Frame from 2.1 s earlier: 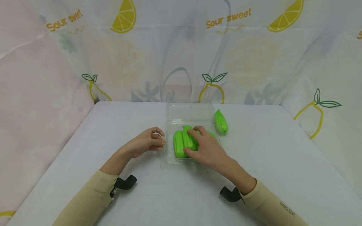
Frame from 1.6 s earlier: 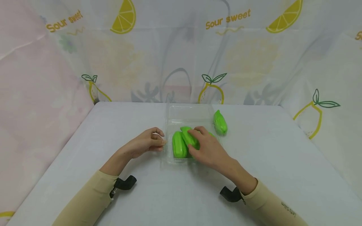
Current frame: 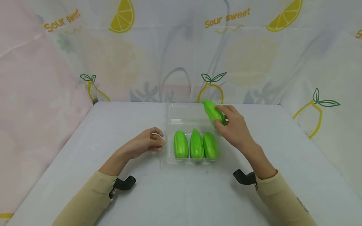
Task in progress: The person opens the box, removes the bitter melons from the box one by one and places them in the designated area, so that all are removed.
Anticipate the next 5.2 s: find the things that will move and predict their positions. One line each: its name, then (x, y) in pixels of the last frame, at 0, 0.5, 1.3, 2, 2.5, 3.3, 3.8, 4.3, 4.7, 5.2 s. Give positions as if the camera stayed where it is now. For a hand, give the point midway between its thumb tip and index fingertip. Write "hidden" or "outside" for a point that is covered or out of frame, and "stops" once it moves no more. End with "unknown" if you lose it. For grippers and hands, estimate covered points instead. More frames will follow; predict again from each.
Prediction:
green bitter melon: (213, 112) (221, 110) (229, 112) (232, 118) (231, 120) stops
right hand: (213, 113) (220, 110) (228, 112) (230, 117) (229, 120) (228, 121) (229, 121) (228, 117) (223, 116) (212, 120)

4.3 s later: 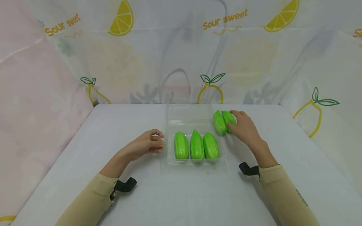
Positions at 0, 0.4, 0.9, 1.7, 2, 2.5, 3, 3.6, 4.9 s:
green bitter melon: (210, 146) (210, 146) (210, 146) (210, 146) (210, 146) (207, 146) (207, 146) (206, 144) (207, 135)
right hand: (228, 117) (222, 116) (212, 121) (203, 132) (201, 137) (202, 144) (200, 147) (203, 146) (206, 136)

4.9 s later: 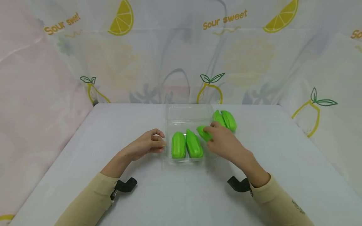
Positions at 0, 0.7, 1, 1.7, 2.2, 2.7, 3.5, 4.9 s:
green bitter melon: (206, 134) (207, 143) (206, 142) (204, 141) (203, 139) (207, 133) (225, 117) (241, 118)
right hand: (206, 135) (202, 139) (201, 142) (199, 145) (201, 143) (204, 137) (222, 119) (239, 119)

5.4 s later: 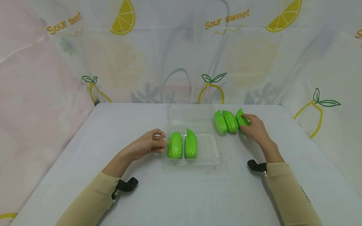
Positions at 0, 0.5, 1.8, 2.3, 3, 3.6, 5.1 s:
right hand: (240, 121) (240, 120) (229, 117) (210, 124) (191, 140) (183, 150) (192, 144)

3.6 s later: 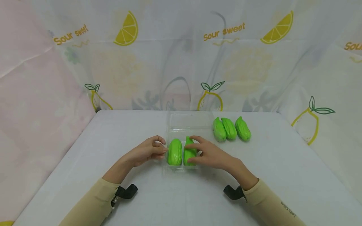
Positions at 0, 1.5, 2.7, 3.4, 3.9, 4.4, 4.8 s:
green bitter melon: (189, 152) (193, 146) (205, 130) (220, 122) (234, 116) (244, 116) (253, 117)
right hand: (182, 156) (191, 150) (205, 135) (219, 125) (233, 120) (243, 119) (250, 120)

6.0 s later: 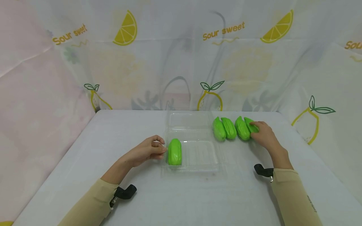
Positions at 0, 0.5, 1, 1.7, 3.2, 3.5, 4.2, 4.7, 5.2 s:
green bitter melon: (175, 152) (175, 152) (175, 152) (175, 152) (175, 152) (175, 152) (178, 149) (183, 145) (186, 141)
right hand: (250, 129) (251, 128) (250, 124) (230, 119) (173, 147) (170, 150) (169, 152) (175, 149) (181, 143)

